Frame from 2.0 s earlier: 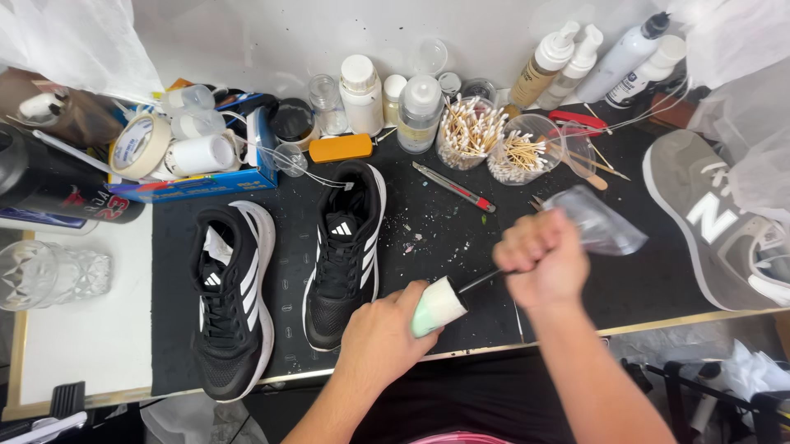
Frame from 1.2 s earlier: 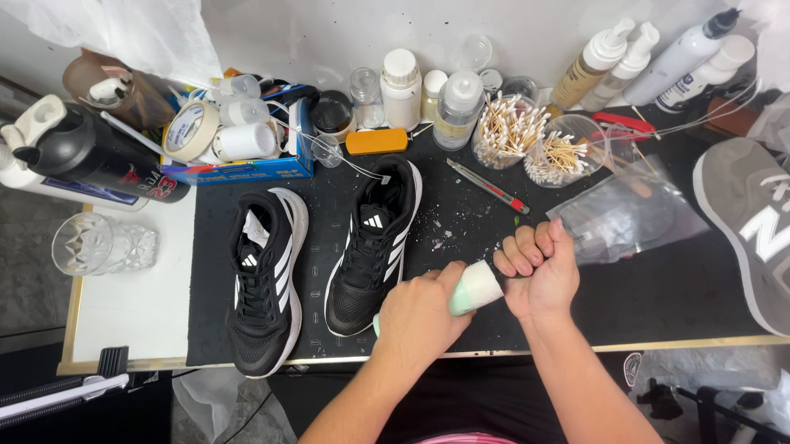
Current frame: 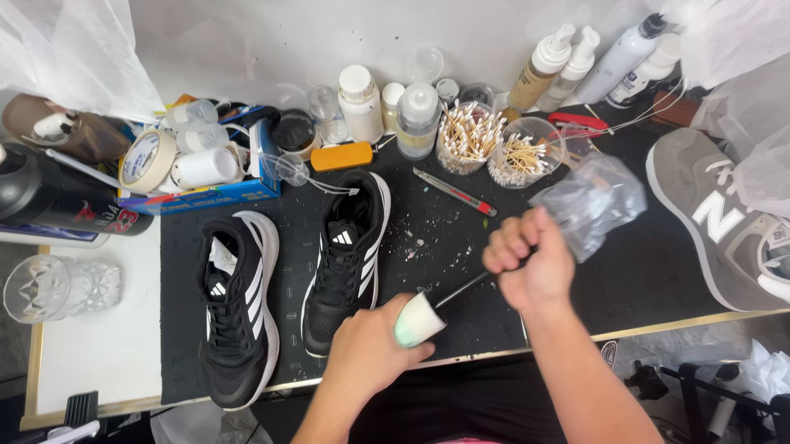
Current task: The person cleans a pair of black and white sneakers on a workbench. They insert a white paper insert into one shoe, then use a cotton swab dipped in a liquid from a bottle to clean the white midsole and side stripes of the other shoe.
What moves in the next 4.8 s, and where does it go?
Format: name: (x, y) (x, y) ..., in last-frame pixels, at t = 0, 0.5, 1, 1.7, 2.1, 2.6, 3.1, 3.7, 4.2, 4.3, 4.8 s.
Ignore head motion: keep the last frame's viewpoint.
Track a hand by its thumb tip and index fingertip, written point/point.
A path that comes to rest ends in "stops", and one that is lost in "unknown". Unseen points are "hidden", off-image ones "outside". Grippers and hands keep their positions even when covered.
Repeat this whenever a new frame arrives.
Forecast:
mint green hand air pump: (401, 328) (396, 328) (407, 326) (419, 314) (401, 321) (404, 319) (412, 316) (401, 316) (408, 318) stops
clear inflatable plastic shoe filler: (592, 203) (591, 201) (596, 208) (560, 218) (612, 188) (605, 195) (582, 201) (511, 197) (544, 202) (544, 203) (567, 191)
left hand: (429, 351)/(419, 304) (426, 347)/(415, 303) (426, 345)/(420, 307) (448, 313)/(444, 275) (436, 321)/(428, 286) (439, 315)/(430, 281) (446, 318)/(438, 280) (454, 302)/(431, 270) (462, 306)/(442, 271) (462, 305)/(442, 271) (460, 310)/(432, 266)
right hand: (542, 208)/(535, 241) (553, 201)/(543, 235) (557, 202)/(547, 235) (511, 224)/(506, 256) (552, 195)/(544, 229) (553, 199)/(544, 233) (533, 208)/(523, 246) (518, 242)/(493, 200) (544, 213)/(519, 194) (545, 213)/(521, 193) (549, 217)/(533, 233)

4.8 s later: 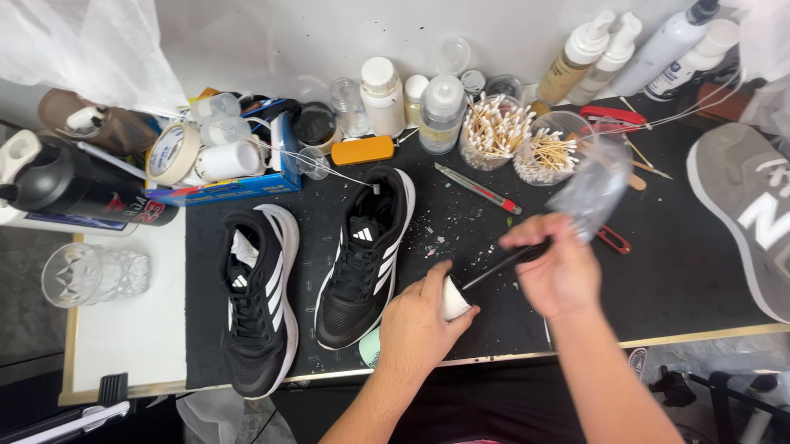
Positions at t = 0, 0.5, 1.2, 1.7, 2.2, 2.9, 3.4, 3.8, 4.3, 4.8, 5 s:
mint green hand air pump: (420, 319) (412, 318) (439, 301) (510, 224) (517, 227) stops
clear inflatable plastic shoe filler: (590, 191) (541, 212) (666, 224) (674, 231) (562, 211) (462, 238) (463, 237) (466, 236) (461, 235) (453, 236) (440, 222)
black sneaker with white stripes: (364, 257) (364, 257) (364, 257) (364, 257) (364, 257) (364, 257) (364, 257) (364, 257) (364, 257) (358, 265) (353, 269)
thin white cable: (316, 166) (316, 166) (316, 166) (316, 166) (316, 166) (316, 166) (320, 164) (231, 135) (253, 150) stops
left hand: (474, 312)/(445, 267) (469, 311)/(452, 272) (483, 300)/(487, 255) (552, 233)/(570, 191) (335, 240)/(323, 223) (287, 225)/(284, 211) (301, 144)/(306, 131) (248, 130)/(216, 121) (270, 212)/(251, 245) (351, 235)/(347, 223) (346, 257)/(337, 246)
right hand: (569, 218)/(552, 234) (519, 246)/(496, 241) (679, 239)/(653, 200) (660, 252)/(677, 230) (537, 248)/(579, 210) (467, 274)/(494, 238) (467, 270)/(493, 234) (469, 271)/(494, 232) (468, 268)/(492, 230) (471, 263)/(504, 224) (460, 248)/(489, 210)

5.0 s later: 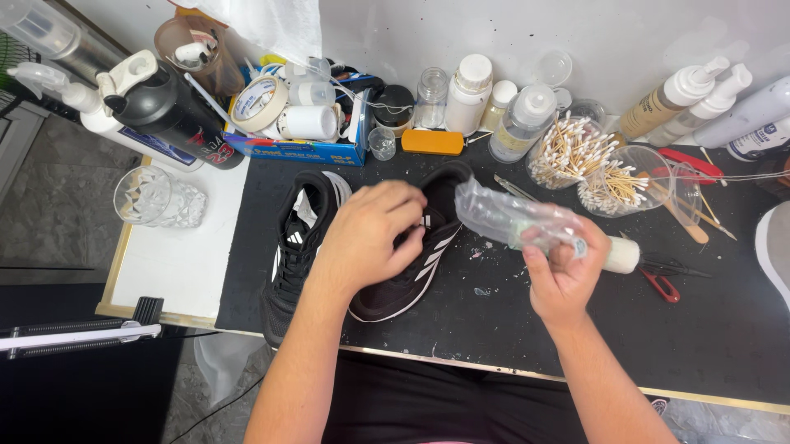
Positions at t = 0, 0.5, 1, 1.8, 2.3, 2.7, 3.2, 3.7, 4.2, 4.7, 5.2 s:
clear inflatable plastic shoe filler: (512, 218) (453, 182) (451, 176) (451, 180) (442, 175) (388, 181) (358, 170) (336, 169) (373, 167) (394, 168) (314, 185)
white paper slip: (304, 207) (304, 207) (304, 207) (304, 207) (304, 207) (296, 203) (290, 218) (308, 289) stops
left hand: (417, 229)/(412, 215) (409, 228)/(417, 209) (430, 228)/(424, 207) (439, 248)/(400, 199) (399, 254)/(383, 231) (304, 207)/(283, 185) (267, 203)/(258, 203) (300, 221)/(296, 198) (311, 209)/(314, 212) (182, 235)/(207, 242) (298, 233)/(296, 221)
right hand: (526, 248)/(569, 217) (459, 196)/(469, 158) (447, 188)/(449, 150) (463, 184)/(474, 158) (481, 179)/(502, 158) (420, 180)/(435, 154) (378, 177)/(392, 148) (354, 182)/(362, 153) (393, 183)/(408, 148) (416, 181)/(427, 152) (324, 195)/(324, 161)

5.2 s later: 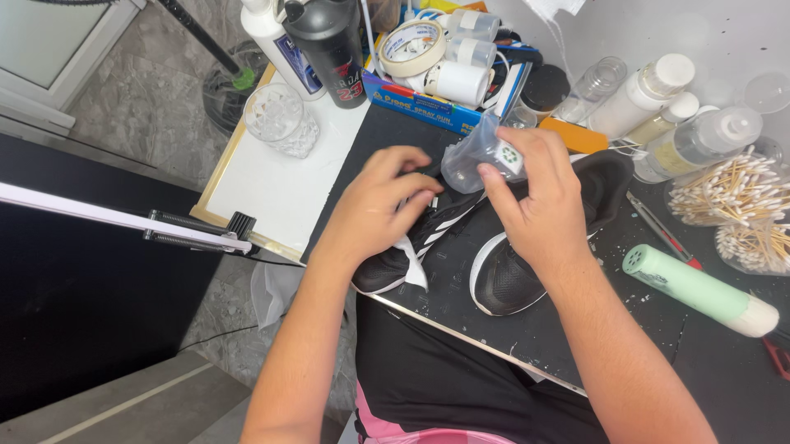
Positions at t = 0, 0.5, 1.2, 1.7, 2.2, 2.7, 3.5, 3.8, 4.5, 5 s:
clear inflatable plastic shoe filler: (479, 157) (471, 152) (457, 168) (449, 177) hidden hidden hidden hidden hidden hidden
left hand: (427, 198)/(429, 186) (440, 198)/(437, 183) (439, 194)/(439, 182) (444, 190)/(444, 174) (427, 286)/(369, 216) (417, 272)/(362, 216) (416, 274)/(359, 208) (416, 272)/(360, 208) (408, 269)/(363, 209) (402, 273)/(344, 208)
right hand: (484, 170)/(503, 134) (467, 165)/(484, 129) (451, 182)/(462, 167) (456, 188)/(451, 182) (426, 201)/(452, 184) (429, 192)/(456, 187) (421, 209)/(449, 173) (421, 212)/(431, 181) (423, 220)/(414, 182) (429, 216)/(401, 177)

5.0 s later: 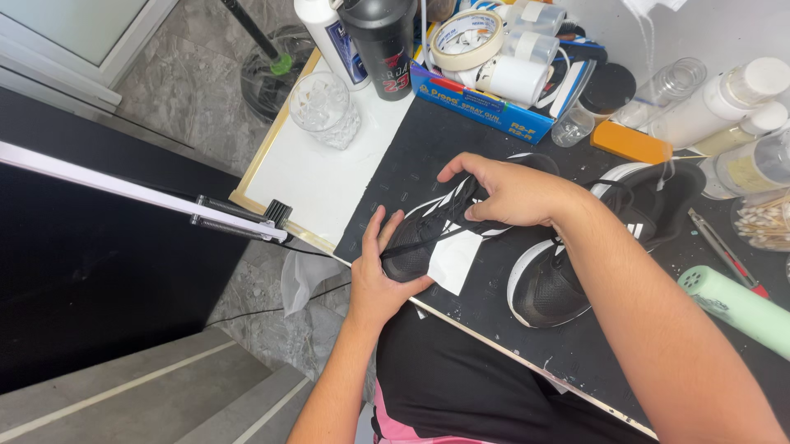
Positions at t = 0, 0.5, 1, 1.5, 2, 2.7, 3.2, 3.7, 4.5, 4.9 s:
black sneaker with white stripes: (454, 218) (464, 225) (465, 225) (463, 221) (472, 224) (497, 222) stops
black sneaker with white stripes: (602, 244) (602, 244) (600, 256) (596, 257) (601, 257) (600, 249) (600, 249) (600, 249) (588, 252) (594, 253)
left hand: (435, 277)/(381, 206) (432, 270)/(414, 222) (433, 256)/(418, 253) (474, 271)/(437, 223) (465, 263)/(447, 226) (519, 244)/(530, 238) (492, 152)/(496, 139) (473, 183)/(469, 155) (477, 186)/(472, 166) (530, 175)/(552, 157)
right hand: (468, 221)/(442, 179) (478, 227)/(478, 183) (582, 288)/(599, 273) (539, 327)/(557, 300) (528, 335)/(582, 303) (499, 278)/(528, 211) (544, 181)/(543, 163) (506, 171)/(502, 154) (606, 208)/(635, 176) (663, 239)/(665, 225)

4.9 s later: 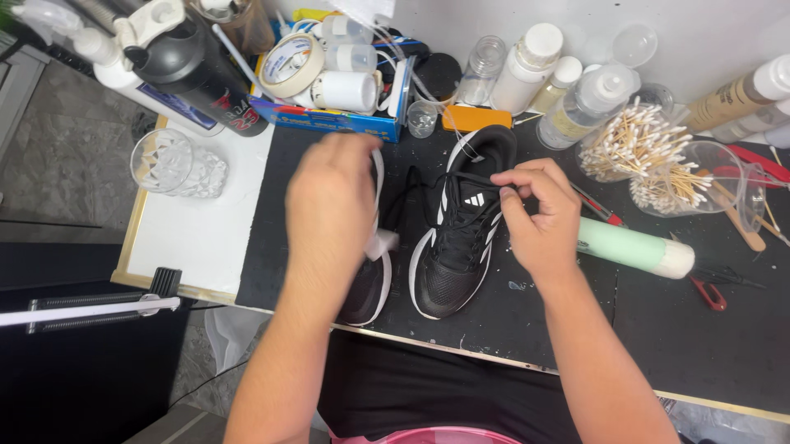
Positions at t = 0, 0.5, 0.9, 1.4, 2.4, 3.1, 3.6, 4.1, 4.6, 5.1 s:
black sneaker with white stripes: (463, 222) (465, 266) (469, 267) (478, 264) stops
thin white cable: (422, 86) (422, 86) (422, 86) (422, 86) (422, 86) (429, 91) (304, 35) hidden hidden hidden
left hand: (362, 177)/(375, 154) (422, 277)/(424, 263) (488, 205)/(505, 194) (481, 223)/(483, 221) (483, 249)/(485, 240) (464, 173)/(437, 169) (292, 29)/(305, 22) (267, 29)/(265, 31) (461, 200)/(456, 183) (487, 205)/(482, 200)
right hand: (503, 193)/(498, 181) (479, 244)/(486, 225) (484, 260)/(505, 217) (523, 236)/(541, 201) (496, 253)/(498, 232) (495, 247)/(490, 215) (496, 244)/(493, 217) (498, 242)/(503, 211) (517, 231)/(527, 203) (497, 244)/(505, 214)

